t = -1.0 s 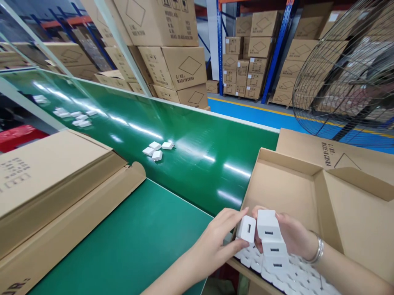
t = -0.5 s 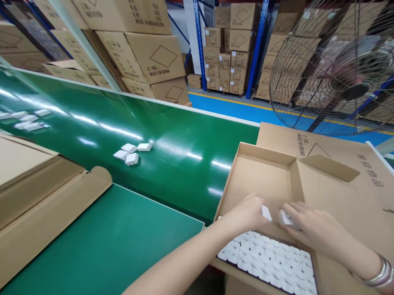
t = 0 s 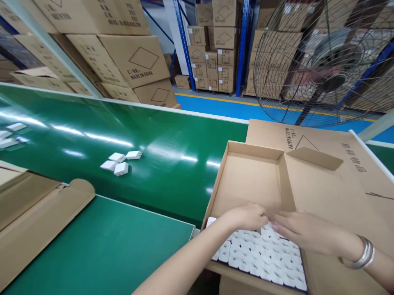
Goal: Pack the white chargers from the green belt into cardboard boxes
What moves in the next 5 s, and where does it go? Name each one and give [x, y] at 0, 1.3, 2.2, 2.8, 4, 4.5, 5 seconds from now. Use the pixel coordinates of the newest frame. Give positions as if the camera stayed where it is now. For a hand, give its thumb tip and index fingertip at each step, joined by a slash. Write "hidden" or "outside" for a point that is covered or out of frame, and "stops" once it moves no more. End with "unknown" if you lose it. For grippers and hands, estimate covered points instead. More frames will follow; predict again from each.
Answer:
bunch of four white chargers: [120, 162] [120, 162] [120, 162] [120, 162] [138, 164] [145, 155] [133, 173]
left hand: [269, 221]/[267, 227] [240, 220]/[230, 230] [262, 220]/[273, 222] [258, 216]/[263, 221] [128, 176]/[131, 170] [151, 171]/[158, 170] [139, 184]/[139, 178]
right hand: [274, 227]/[274, 231] [269, 210]/[282, 224] unknown

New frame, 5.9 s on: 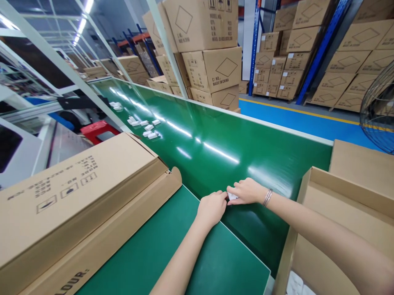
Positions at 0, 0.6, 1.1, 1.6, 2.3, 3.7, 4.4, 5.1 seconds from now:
bunch of four white chargers: [231, 196] outside outside outside outside outside [309, 292] [309, 292]
left hand: [224, 198]/[227, 203] [221, 196]/[225, 196] stops
right hand: [228, 204]/[230, 193] [340, 247]/[316, 274] [372, 279]/[326, 287] [360, 275]/outside [358, 266]/outside [344, 278]/[325, 287] [307, 283]/[296, 285] [301, 276]/[298, 286]

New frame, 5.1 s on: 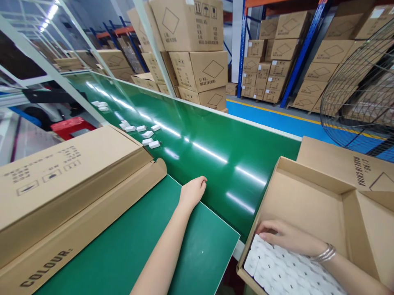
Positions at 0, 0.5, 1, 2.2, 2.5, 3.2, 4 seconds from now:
right hand: [260, 231]/[260, 242] [263, 230]/[259, 236] [259, 244]/[257, 244] [257, 255]/[260, 242] [257, 257]/[259, 241] [261, 235]/[263, 248] [258, 228]/[261, 244]

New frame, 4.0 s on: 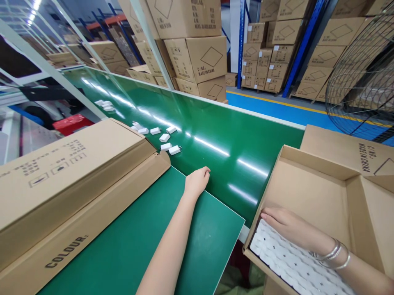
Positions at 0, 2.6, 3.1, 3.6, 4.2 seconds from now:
pair of white chargers: [171, 148] [183, 141] [187, 151] [284, 181] [306, 219]
left hand: [207, 172]/[211, 172] [186, 151]/[184, 146] [184, 159]/[185, 155] [274, 210]/[280, 196] [297, 245]/[298, 223]

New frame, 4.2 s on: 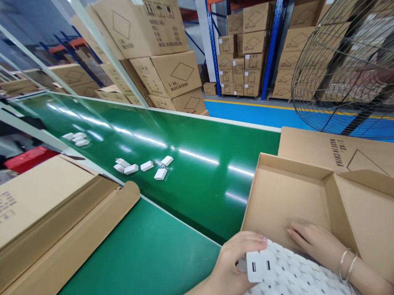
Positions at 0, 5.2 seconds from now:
left hand: [272, 278]/[270, 251] [170, 193]/[175, 189]

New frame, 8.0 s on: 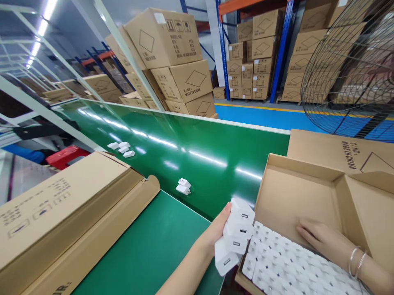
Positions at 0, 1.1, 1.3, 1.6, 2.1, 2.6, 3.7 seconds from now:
bunch of four white chargers: [234, 236] [350, 265] [354, 269] [340, 262] [322, 251] hidden hidden
pair of white chargers: [183, 187] [183, 187] [183, 187] [183, 187] [183, 187] [205, 196] [219, 195]
left hand: [229, 201]/[246, 214] [384, 289]/[353, 259] [382, 267]/[357, 254] [320, 254]/[323, 259] [297, 233]/[298, 236] [210, 202]/[198, 188] [196, 183]/[204, 183]
right hand: [297, 226]/[305, 240] outside outside [387, 257]/[378, 265] [328, 245]/[331, 258] [234, 196]/[227, 191] [218, 207]/[209, 194]

